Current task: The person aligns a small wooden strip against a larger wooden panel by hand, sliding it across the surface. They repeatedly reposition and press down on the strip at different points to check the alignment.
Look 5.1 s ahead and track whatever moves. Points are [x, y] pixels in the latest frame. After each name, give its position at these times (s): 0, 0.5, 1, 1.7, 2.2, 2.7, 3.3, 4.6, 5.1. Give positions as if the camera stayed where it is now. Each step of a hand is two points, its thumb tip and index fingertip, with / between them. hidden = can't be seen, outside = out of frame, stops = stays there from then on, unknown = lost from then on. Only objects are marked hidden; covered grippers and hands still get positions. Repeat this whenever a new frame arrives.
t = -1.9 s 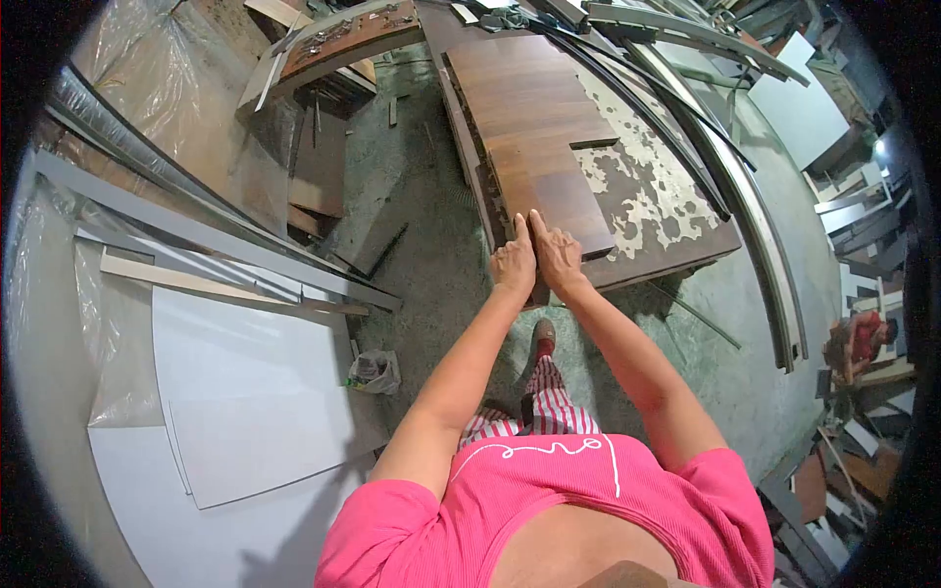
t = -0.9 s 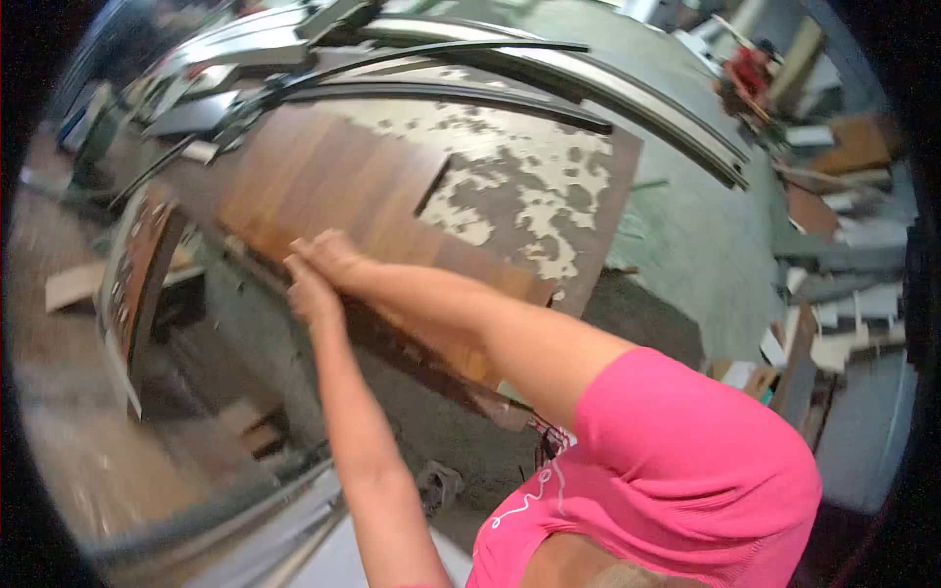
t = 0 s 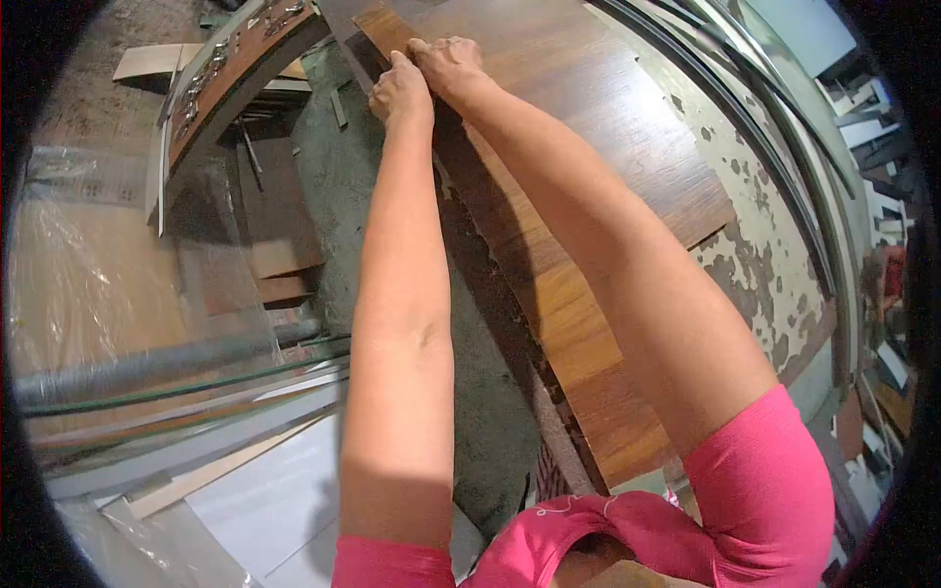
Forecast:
small wooden strip: [400, 46] [443, 87] [606, 371] [623, 500] [605, 435] [566, 280] [449, 55] [663, 445] [662, 451]
left hand: [402, 67]/[396, 66] [445, 121]/[432, 117] [603, 413]/[585, 379] [621, 521]/[607, 504] [601, 475]/[589, 450] [573, 343]/[549, 298] [459, 88]/[441, 78] [648, 479]/[644, 454] [650, 482]/[645, 460]
right hand: [415, 60]/[418, 52] [468, 114]/[472, 106] [635, 398]/[631, 371] [636, 509]/[640, 494] [625, 446]/[624, 422] [596, 317]/[591, 276] [477, 80]/[470, 62] [678, 459]/[681, 438] [665, 463]/[680, 446]

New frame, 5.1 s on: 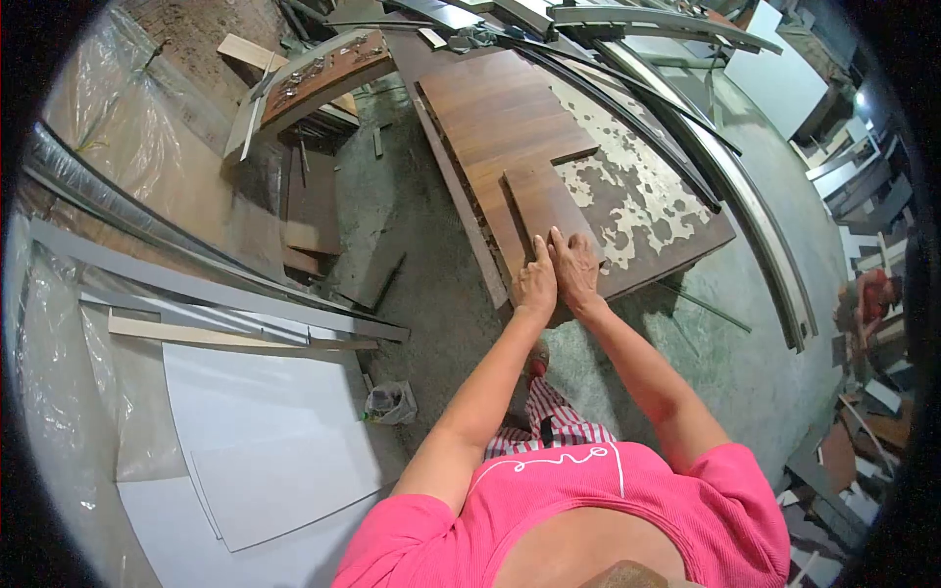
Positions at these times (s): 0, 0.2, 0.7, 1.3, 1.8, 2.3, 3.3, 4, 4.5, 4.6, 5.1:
small wooden strip: [543, 228] [535, 207] [505, 139] [467, 76] [471, 79] [516, 158] [554, 188] [511, 91] [494, 69] [494, 69] [523, 123]
left hand: [544, 263]/[533, 237] [536, 243]/[525, 216] [509, 170]/[497, 148] [469, 87]/[462, 86] [470, 92]/[465, 92] [520, 185]/[510, 166] [556, 219]/[547, 196] [515, 110]/[507, 97] [495, 82]/[490, 76] [496, 82]/[490, 76] [523, 146]/[515, 131]
right hand: [552, 250]/[557, 230] [544, 229]/[549, 209] [518, 157]/[518, 142] [477, 86]/[478, 82] [481, 90]/[482, 87] [534, 180]/[530, 162] [571, 213]/[565, 192] [526, 107]/[521, 96] [504, 79]/[502, 75] [504, 80]/[503, 77] [541, 144]/[535, 124]

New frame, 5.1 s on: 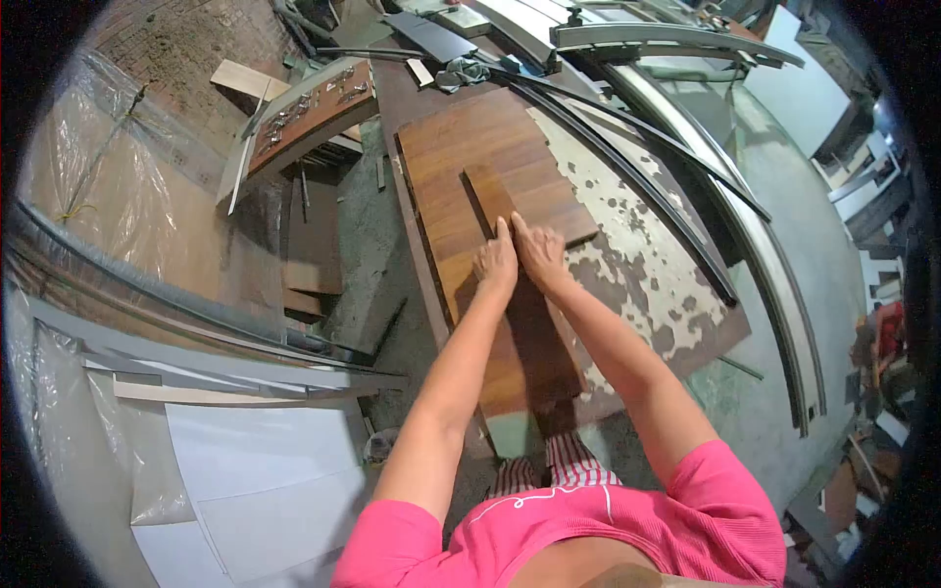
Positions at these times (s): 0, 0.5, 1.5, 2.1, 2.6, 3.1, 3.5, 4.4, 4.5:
small wooden strip: [504, 210] [546, 377] [531, 212] [493, 126] [491, 118] [517, 195] [525, 234] [504, 116] [501, 111]
left hand: [504, 241]/[495, 219] [545, 405]/[536, 379] [534, 239]/[525, 220] [492, 142]/[488, 135] [498, 123]/[484, 139] [515, 222]/[506, 200] [521, 264]/[515, 238] [502, 134]/[497, 125] [501, 129]/[495, 120]
right hand: [525, 237]/[519, 212] [561, 404]/[560, 384] [552, 242]/[545, 219] [505, 144]/[505, 139] [501, 134]/[501, 129] [531, 217]/[528, 197] [542, 263]/[539, 241] [516, 132]/[518, 128] [513, 127]/[513, 122]

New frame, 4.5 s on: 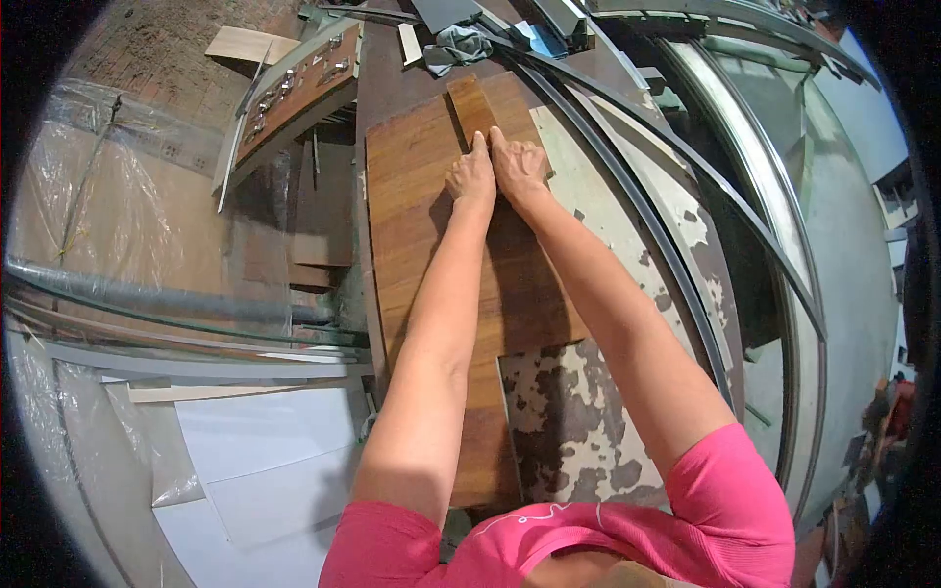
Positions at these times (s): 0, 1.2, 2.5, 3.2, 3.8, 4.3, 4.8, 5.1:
small wooden strip: [484, 125] [556, 313] [512, 104] [523, 234] [514, 294] [489, 153] [482, 119] [495, 187]
left hand: [481, 154]/[476, 137] [544, 356]/[540, 321] [509, 128]/[502, 115] [523, 256]/[510, 263] [521, 323]/[509, 299] [489, 167]/[484, 179] [482, 138]/[476, 138] [493, 217]/[487, 203]
right hand: [499, 150]/[501, 140] [574, 351]/[577, 318] [528, 127]/[529, 115] [532, 259]/[538, 239] [519, 317]/[529, 297] [505, 174]/[508, 166] [496, 137]/[498, 131] [512, 216]/[516, 198]

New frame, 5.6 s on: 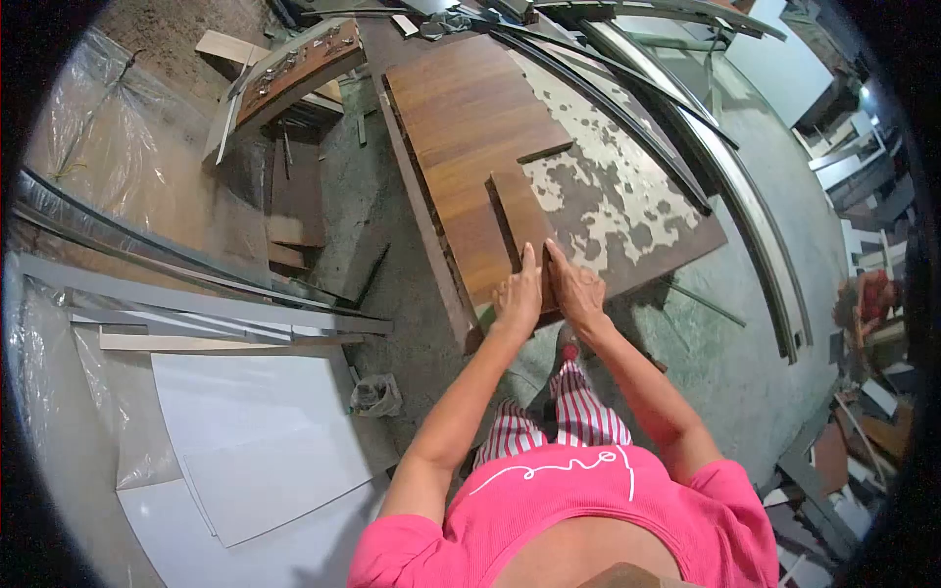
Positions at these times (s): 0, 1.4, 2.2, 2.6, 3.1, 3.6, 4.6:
small wooden strip: [537, 241] [452, 67] [457, 82] [507, 211] [505, 279] [485, 208] [434, 52]
left hand: [539, 269]/[525, 243] [452, 78]/[447, 76] [458, 95]/[453, 91] [507, 239]/[499, 214] [497, 315]/[494, 283] [481, 239]/[475, 216] [431, 62]/[430, 64]
right hand: [559, 270]/[554, 241] [464, 78]/[463, 73] [472, 95]/[469, 87] [522, 236]/[518, 211] [522, 311]/[518, 283] [507, 235]/[499, 208] [443, 61]/[446, 61]

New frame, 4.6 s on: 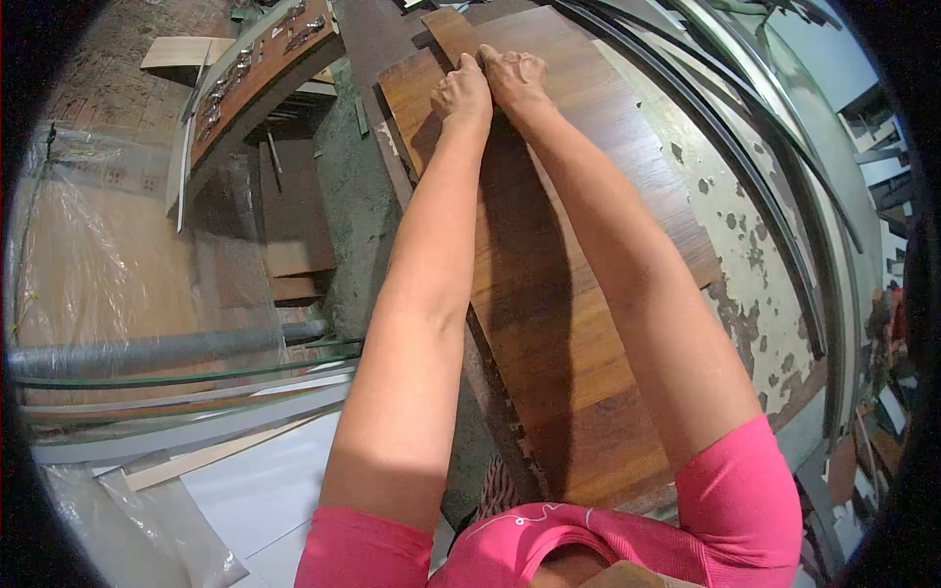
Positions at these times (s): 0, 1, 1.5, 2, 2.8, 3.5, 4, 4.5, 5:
small wooden strip: [470, 49] [595, 497] [566, 510] [536, 394] [432, 63] [520, 268] [578, 514] [566, 522] [533, 470]
left hand: [467, 70]/[463, 71] [577, 514]/[580, 494] [552, 528]/[554, 507] [527, 435]/[519, 400] [437, 85]/[429, 86] [520, 304]/[499, 273] [566, 531]/[563, 510] [561, 544]/[551, 522] [536, 502]/[521, 472]
right hand: [489, 66]/[492, 64] [601, 517]/[612, 498] [568, 525]/[581, 515] [552, 421]/[557, 397] [453, 82]/[456, 74] [544, 309]/[546, 276] [585, 531]/[594, 518] [579, 539]/[582, 529] [557, 490]/[554, 474]

